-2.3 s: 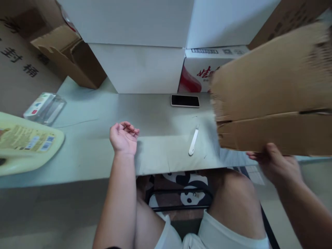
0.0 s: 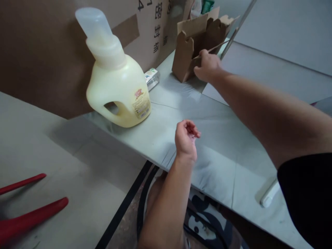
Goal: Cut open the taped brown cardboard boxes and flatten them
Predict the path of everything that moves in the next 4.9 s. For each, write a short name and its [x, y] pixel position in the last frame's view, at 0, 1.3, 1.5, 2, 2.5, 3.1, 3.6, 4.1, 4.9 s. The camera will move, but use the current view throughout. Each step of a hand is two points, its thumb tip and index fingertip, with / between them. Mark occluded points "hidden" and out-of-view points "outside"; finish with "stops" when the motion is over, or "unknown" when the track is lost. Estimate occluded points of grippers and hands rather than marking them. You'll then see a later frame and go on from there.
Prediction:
brown cardboard box with torn taped seam: hidden outside outside outside [326, 155] outside outside outside outside
white utility knife: [271, 192] [271, 192] [271, 192] [271, 192] [271, 192] [271, 192] [271, 192] [271, 192] outside
left hand: [184, 120]/[191, 125] [244, 134]/[239, 122] [240, 133]/[245, 127] [225, 132]/[234, 126] unknown

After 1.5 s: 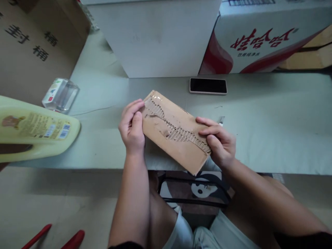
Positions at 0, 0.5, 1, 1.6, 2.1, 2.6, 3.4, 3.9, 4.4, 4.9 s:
brown cardboard box with torn taped seam: [175, 132] [177, 131] [185, 102] [206, 109] [203, 129] [200, 136] [206, 132] [200, 133] stops
white utility knife: [221, 122] [221, 122] [221, 122] [221, 122] [221, 122] [221, 122] [249, 100] [234, 128] [218, 159] [219, 163]
left hand: [139, 113]/[143, 104] [132, 117]/[139, 107] unknown
right hand: [206, 135]/[197, 136] [221, 127]/[210, 114] [209, 134]/[204, 111] [228, 128]/[224, 100] [206, 143]/[193, 125] [209, 127]/[208, 126] [235, 121]/[232, 106] unknown

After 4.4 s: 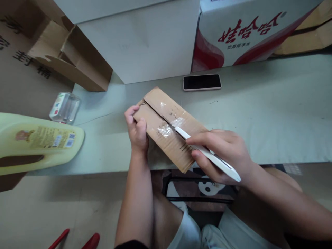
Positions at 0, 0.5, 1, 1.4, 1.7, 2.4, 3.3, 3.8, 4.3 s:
brown cardboard box with torn taped seam: [170, 128] [169, 128] [169, 128] [170, 128] [168, 128] [170, 129] hidden hidden [164, 130]
white utility knife: [206, 153] [208, 157] [210, 155] [215, 155] [206, 152] [224, 152] [238, 125] [197, 119] [201, 118]
right hand: [193, 148]/[188, 149] [194, 152]/[191, 153] [198, 150]/[194, 150] [202, 151]/[197, 152] [197, 147]/[194, 150] [206, 145]/[205, 152] [246, 128]/[227, 119] [195, 126]/[194, 124] [194, 123]/[193, 115]

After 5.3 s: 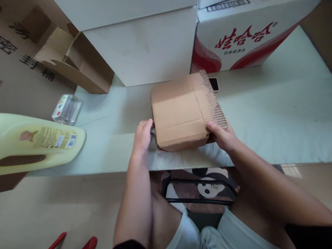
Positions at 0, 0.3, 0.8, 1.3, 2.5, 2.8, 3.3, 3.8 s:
brown cardboard box with torn taped seam: [184, 113] [176, 111] [177, 111] [176, 113] [170, 127] [159, 110] [232, 97] hidden
left hand: [150, 119]/[153, 124] [142, 118]/[140, 121] [135, 117]/[144, 114] [133, 116]/[150, 114] [117, 121]/[132, 122] [114, 123]/[123, 114] [113, 120]/[123, 116] [117, 118]/[125, 118]
right hand: [203, 121]/[198, 122] [200, 119]/[200, 129] [206, 111]/[199, 120] [209, 110]/[201, 117] [218, 112]/[204, 110] [211, 114]/[211, 114] [260, 127]/[257, 137] unknown

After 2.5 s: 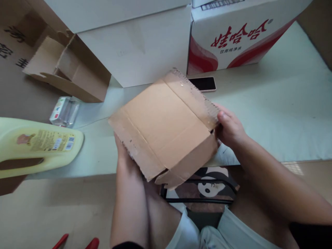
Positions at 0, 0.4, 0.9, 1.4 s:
brown cardboard box with torn taped seam: [166, 128] [155, 111] [227, 96] hidden
left hand: [113, 123]/[129, 123] [109, 125]/[119, 116] [110, 121]/[120, 118] [113, 120]/[121, 119]
right hand: [213, 112]/[201, 110] [207, 114]/[207, 113] [255, 127]/[253, 136] unknown

